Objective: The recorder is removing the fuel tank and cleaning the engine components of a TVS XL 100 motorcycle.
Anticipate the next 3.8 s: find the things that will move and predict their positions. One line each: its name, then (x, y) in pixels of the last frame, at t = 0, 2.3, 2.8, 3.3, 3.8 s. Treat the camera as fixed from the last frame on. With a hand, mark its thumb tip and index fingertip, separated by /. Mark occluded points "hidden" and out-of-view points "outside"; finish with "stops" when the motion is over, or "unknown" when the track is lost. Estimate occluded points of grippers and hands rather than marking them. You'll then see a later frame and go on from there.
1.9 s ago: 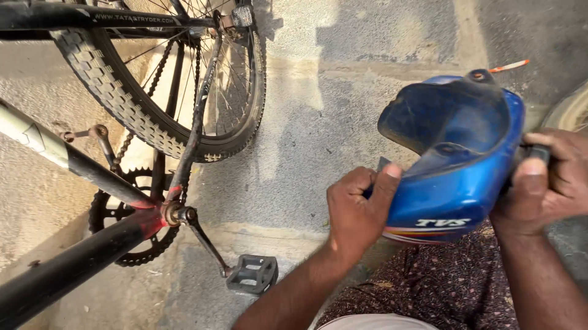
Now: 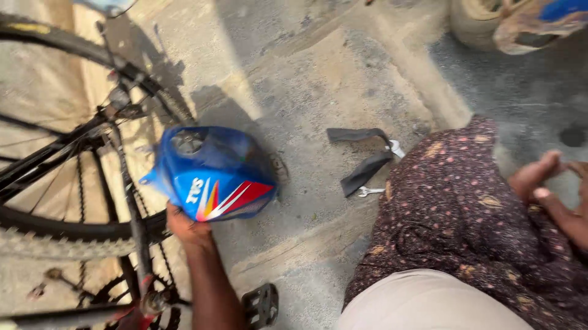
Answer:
blue TVS fuel tank: (216, 174) hidden hidden (176, 148) (176, 148)
green and yellow screwdriver: hidden (570, 219) (570, 219) (570, 219) (506, 193)
right hand: (540, 192)/(571, 170) (507, 204)/(541, 189) (539, 212)/(549, 190) (539, 214)/(551, 197) (497, 195)/(513, 196)

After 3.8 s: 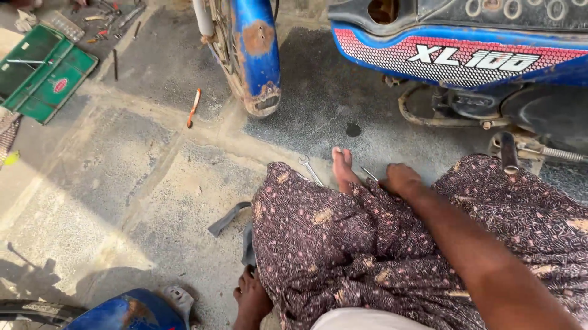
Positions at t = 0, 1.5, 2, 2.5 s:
green and yellow screwdriver: (377, 180) hidden hidden outside

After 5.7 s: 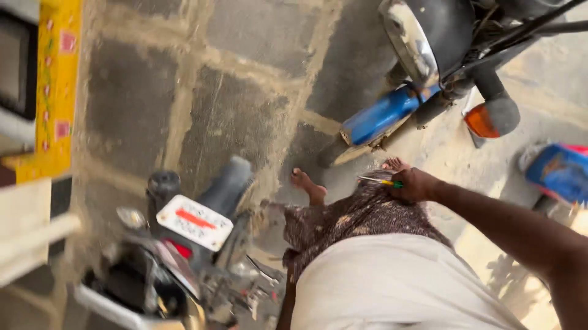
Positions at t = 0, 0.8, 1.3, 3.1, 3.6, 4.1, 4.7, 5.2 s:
green and yellow screwdriver: (387, 182) (442, 272) (362, 249) (356, 283) outside outside outside outside
left hand: (301, 324)/(306, 316) (322, 216)/(327, 220) (285, 171)/(288, 175) unknown
right hand: (391, 194)/(399, 193) (430, 265)/(429, 274) (353, 247)/(348, 252) (346, 279)/(343, 278) (412, 329)/outside outside outside outside

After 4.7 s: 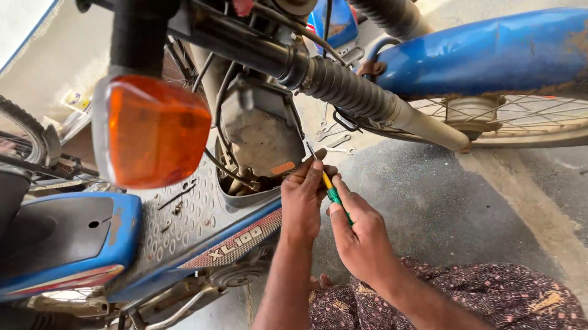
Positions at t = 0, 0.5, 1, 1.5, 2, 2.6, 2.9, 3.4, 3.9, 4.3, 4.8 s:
green and yellow screwdriver: (329, 183) (346, 145) (347, 143) (343, 143) (357, 142) (349, 101) (366, 131) (361, 138) (395, 121) (382, 164) (369, 220)
left hand: (319, 166)/(325, 154) (344, 139)/(353, 126) (346, 128)/(355, 130) (338, 129)/(347, 127) (346, 115)/(361, 122) (341, 106)/(361, 121) (364, 109)/(375, 122) (358, 118)/(389, 114) (389, 154)/(407, 105) (386, 164)/(394, 140) (379, 209)/(377, 196)
right hand: (336, 209)/(337, 179) (354, 171)/(355, 141) (352, 162)/(348, 133) (347, 164)/(347, 132) (368, 141)/(351, 139) (350, 132)/(361, 98) (335, 140)/(365, 134) (339, 194)/(384, 179) (398, 156)/(398, 150) (357, 206)/(382, 194) (345, 254)/(346, 255)

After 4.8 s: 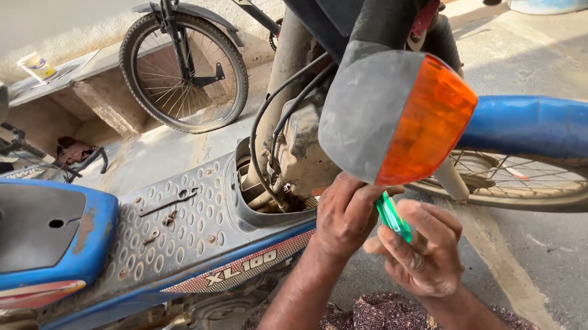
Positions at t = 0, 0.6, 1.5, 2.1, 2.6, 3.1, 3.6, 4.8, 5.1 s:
green and yellow screwdriver: (385, 204) (400, 202) (395, 207) (396, 200) (410, 206) (401, 170) (398, 167) (386, 212) (362, 289)
left hand: (387, 195)/(387, 182) (384, 192)/(393, 171) (390, 195)/(397, 175) (388, 188)/(396, 172) (402, 199)/(410, 176) (383, 157)/(389, 162) (386, 158)/(399, 151) (384, 213)/(389, 200) (361, 293)/(365, 281)
right hand: (372, 238)/(381, 233) (392, 230)/(416, 219) (384, 235)/(395, 222) (394, 226)/(405, 210) (393, 224)/(410, 211) (408, 202)/(430, 188) (395, 197)/(419, 182) (386, 103)/(382, 107) (393, 100)/(390, 104)

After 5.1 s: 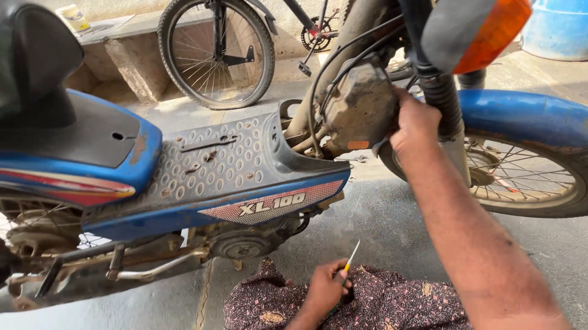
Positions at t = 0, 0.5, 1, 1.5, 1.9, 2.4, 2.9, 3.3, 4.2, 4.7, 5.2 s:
green and yellow screwdriver: (346, 268) (339, 281) (335, 282) (328, 279) (328, 277) (326, 275) (328, 276) (338, 267) (330, 264) (384, 153) (395, 108)
left hand: (346, 272)/(349, 261) (334, 288)/(339, 283) (332, 289)/(334, 285) (321, 284)/(327, 279) (322, 284)/(328, 279) (323, 280)/(327, 280) (323, 280)/(330, 276) (332, 275)/(336, 272) (328, 270)/(336, 260) (366, 134)/(378, 120) (393, 97)/(408, 92)
right hand: (394, 86)/(391, 90) (430, 73)/(410, 67) unknown

